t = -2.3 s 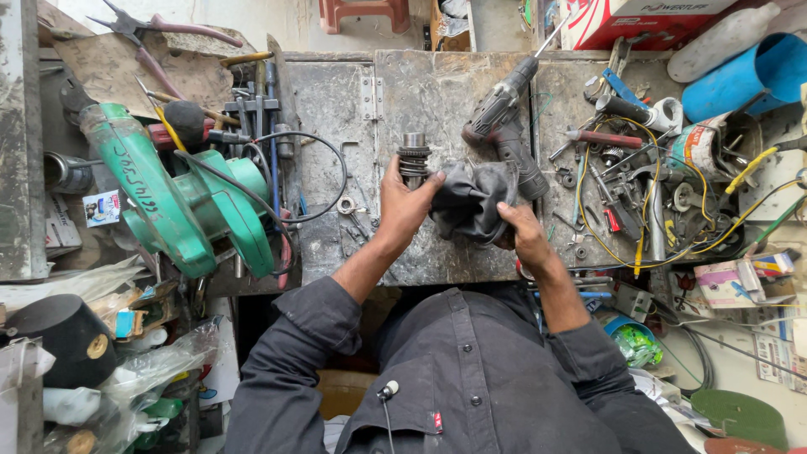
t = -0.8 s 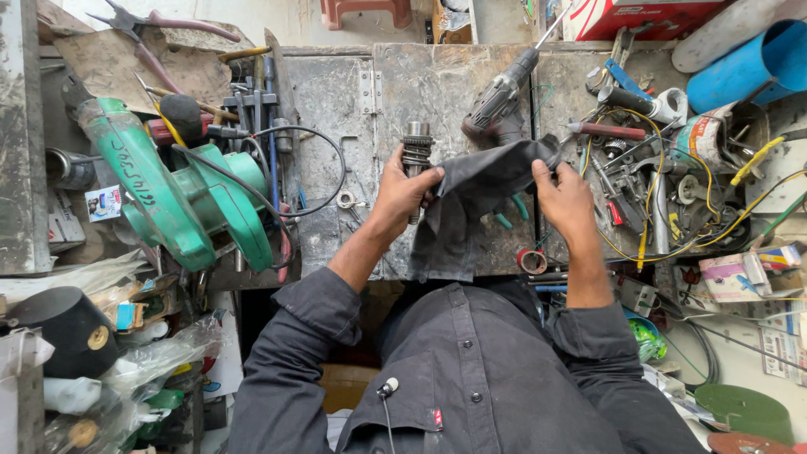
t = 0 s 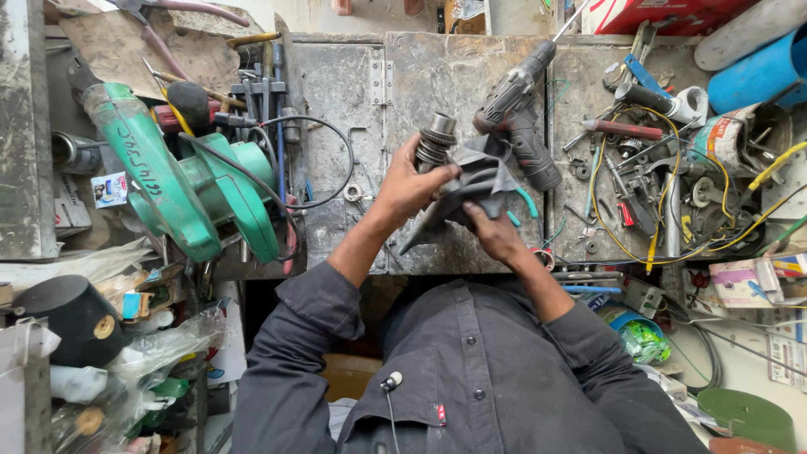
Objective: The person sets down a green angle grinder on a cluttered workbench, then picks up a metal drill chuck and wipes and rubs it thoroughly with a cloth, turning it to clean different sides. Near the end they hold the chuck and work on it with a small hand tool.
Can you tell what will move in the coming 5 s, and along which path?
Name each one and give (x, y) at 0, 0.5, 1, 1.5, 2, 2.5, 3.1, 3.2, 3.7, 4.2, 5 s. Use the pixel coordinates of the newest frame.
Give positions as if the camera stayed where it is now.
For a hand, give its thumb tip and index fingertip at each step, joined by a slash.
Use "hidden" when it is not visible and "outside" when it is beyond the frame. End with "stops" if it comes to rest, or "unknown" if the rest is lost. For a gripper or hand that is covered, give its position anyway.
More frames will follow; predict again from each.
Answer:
metal drill chuck with gear and spring: (434, 146) (455, 166) (438, 153) (453, 178) (468, 175) (472, 171) (473, 171) (478, 171) (481, 178) (465, 184) (467, 189)
grey cloth rag: (469, 189) (500, 192) (490, 190) (499, 192) (509, 194) (510, 193) (512, 193) (515, 193) (518, 198) (510, 202) (512, 203)
left hand: (455, 172)/(448, 148) (469, 195)/(470, 155) (450, 176)/(449, 149) (436, 164)/(471, 172) (466, 193)/(471, 159) (467, 193)/(465, 149) (471, 191)/(472, 157) (472, 190)/(475, 159) (469, 182)/(489, 165) (451, 168)/(479, 180) (456, 177)/(486, 194)
right hand: (465, 197)/(453, 202) (508, 193)/(495, 181) (514, 204)/(500, 189) (485, 195)/(478, 178) (489, 196)/(490, 191) (486, 192)/(492, 199) (494, 195)/(494, 183) (497, 196)/(497, 185) (504, 199)/(496, 186) (495, 201)/(488, 192) (489, 211)/(484, 202)

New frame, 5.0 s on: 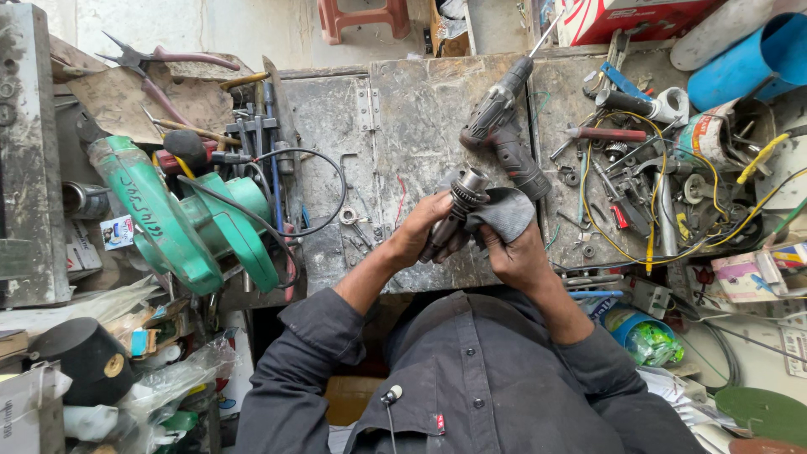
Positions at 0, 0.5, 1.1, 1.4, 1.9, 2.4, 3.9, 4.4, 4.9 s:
metal drill chuck with gear and spring: (459, 204) (457, 202) (466, 200) (473, 206) (470, 201) (461, 191) (438, 175) (447, 175) (461, 175)
grey cloth rag: (504, 214) (499, 213) (511, 206) (530, 213) (522, 212) (511, 207) (479, 198) (492, 198) (502, 193)
left hand: (446, 194)/(479, 207) (442, 191)/(481, 197) (453, 214)/(476, 188) (464, 224)/(479, 188) (476, 221)/(474, 168) (459, 209)/(443, 157) (437, 195)/(422, 160) (445, 197)/(435, 162) (452, 205)/(449, 161)
right hand: (483, 224)/(477, 215) (480, 224)/(473, 212) (499, 211)/(492, 198) (512, 222)/(504, 206) (503, 220)/(498, 206) (503, 209)/(500, 195) (460, 200)/(461, 198) (475, 201)/(475, 196) (483, 193)/(482, 191)

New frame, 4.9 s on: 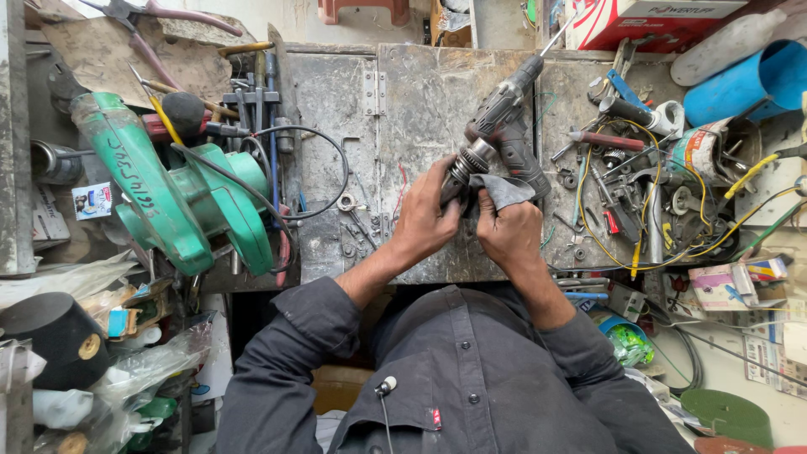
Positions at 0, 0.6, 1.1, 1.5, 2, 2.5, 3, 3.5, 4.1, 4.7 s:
grey cloth rag: (502, 190) (493, 185) (490, 191) (495, 196) (481, 199) (476, 199) (488, 200) (495, 194) (505, 203) (500, 204)
left hand: (451, 199)/(451, 154) (443, 198)/(442, 155) (438, 186)/(443, 159) (438, 197)/(439, 158) (433, 192)/(440, 156) (432, 189)/(441, 153) (439, 195)/(443, 155) (458, 199)/(454, 163) (457, 203)/(458, 168) (450, 202)/(454, 167)
right hand: (482, 189)/(482, 187) (468, 184)/(474, 196) (472, 186)/(478, 199) (482, 189)/(476, 191) (467, 196)/(467, 194) (466, 198)/(468, 201) (468, 200)/(467, 194) (475, 192)/(476, 178) (477, 203)/(477, 197) (473, 205)/(474, 202)

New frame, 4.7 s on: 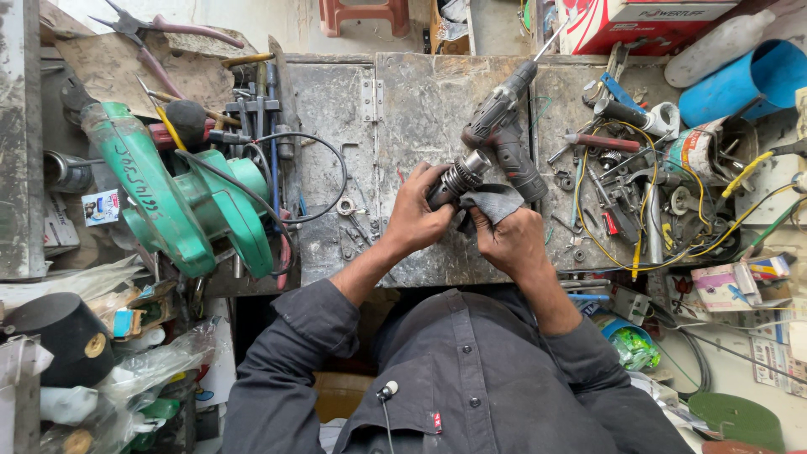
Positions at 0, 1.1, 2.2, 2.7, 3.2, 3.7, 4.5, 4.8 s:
metal drill chuck with gear and spring: (459, 179) (436, 193) (448, 191) (451, 193) (454, 181) (431, 169) (443, 179) (458, 177)
grey cloth rag: (492, 203) (473, 208) stops
small yellow-green screwdriver: hidden (483, 207) (476, 211) (471, 208) (467, 201) (472, 202) (497, 205) (489, 199)
left hand: (448, 206)/(452, 171) (412, 164)/(460, 198) (427, 173)/(465, 192) (430, 172)/(465, 193) (428, 180)/(447, 161) (407, 160)/(441, 167) (415, 162)/(451, 166) (457, 198)/(457, 159)
right hand: (472, 208)/(473, 205) (488, 214)/(486, 199) (482, 217)/(476, 202) (476, 217)/(472, 202) (472, 210)/(471, 195) (470, 202)/(472, 191) (492, 207)/(490, 194) (489, 206)/(487, 190)

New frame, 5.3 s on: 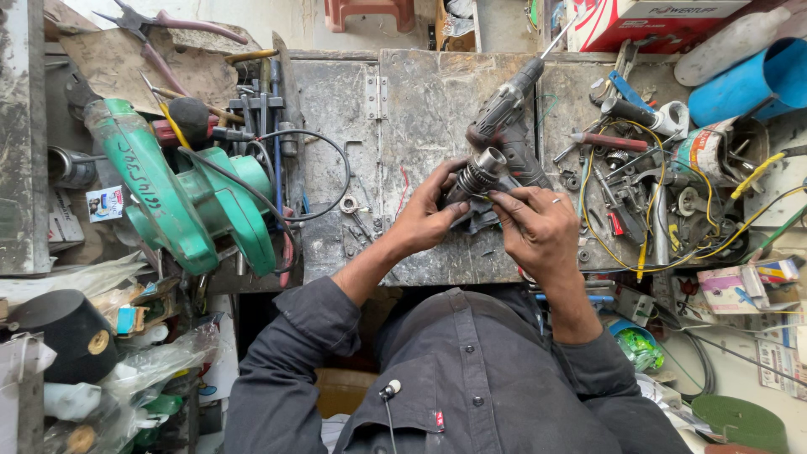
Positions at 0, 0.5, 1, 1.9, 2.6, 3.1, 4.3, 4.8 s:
metal drill chuck with gear and spring: (474, 178) (461, 177) (453, 169) (451, 182) (462, 192) (452, 217) (445, 209) (457, 219)
grey cloth rag: (482, 214) (482, 214) (482, 214) (482, 214) (508, 204) (477, 193) (472, 190) (489, 176)
small yellow-green screwdriver: (496, 202) (480, 202) (474, 220) (512, 199) (545, 190) (500, 219) (488, 191) (535, 183)
left hand: (466, 208)/(471, 161) (450, 198)/(446, 152) (442, 193)/(442, 160) (449, 198)/(448, 167) (436, 199)/(454, 170) (467, 241)/(471, 216) (462, 234)/(464, 216) (477, 252)/(471, 224)
right hand: (496, 207)/(494, 193) (480, 207)/(479, 193) (476, 220)/(473, 208) (508, 204)/(509, 192) (525, 195)/(524, 190) (489, 216)/(492, 205) (486, 201)/(485, 183) (511, 182)/(517, 173)

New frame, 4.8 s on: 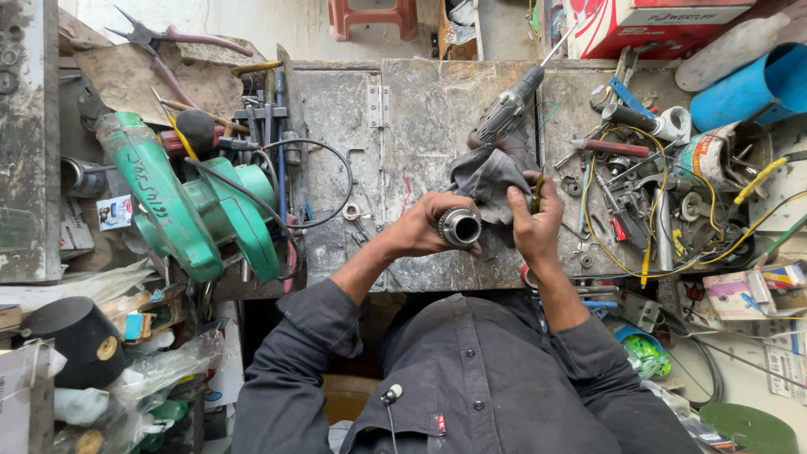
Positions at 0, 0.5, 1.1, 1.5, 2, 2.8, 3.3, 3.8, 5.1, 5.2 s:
metal drill chuck with gear and spring: (459, 226) (459, 243) (462, 233) (453, 223) (457, 208) (444, 220) (445, 220) (446, 220) (456, 225) (447, 206)
grey cloth rag: (489, 183) (503, 196) (518, 217) (467, 199) (468, 226) (462, 212) (451, 224) (461, 217) (485, 187) (485, 191)
small yellow-green screwdriver: (537, 189) (557, 200) (504, 218) (469, 229) (479, 177) hidden hidden hidden (529, 198) (535, 196)
left hand: (479, 258)/(473, 230) (474, 261)/(476, 236) (478, 252)/(474, 227) (443, 234)/(438, 222) (440, 212)/(440, 206) (442, 232)/(437, 220) (426, 194)/(427, 199) (444, 232)/(437, 221) (482, 242)/(469, 210) (479, 228)/(466, 201)
right hand: (513, 188)/(519, 179) (538, 206)/(533, 206) (555, 224)/(547, 198) (462, 220)/(466, 205) (468, 171)/(461, 186) (451, 236)/(465, 197) (453, 170)/(449, 180) (460, 211)/(462, 196) (493, 191)/(499, 184) (502, 187)/(509, 177)

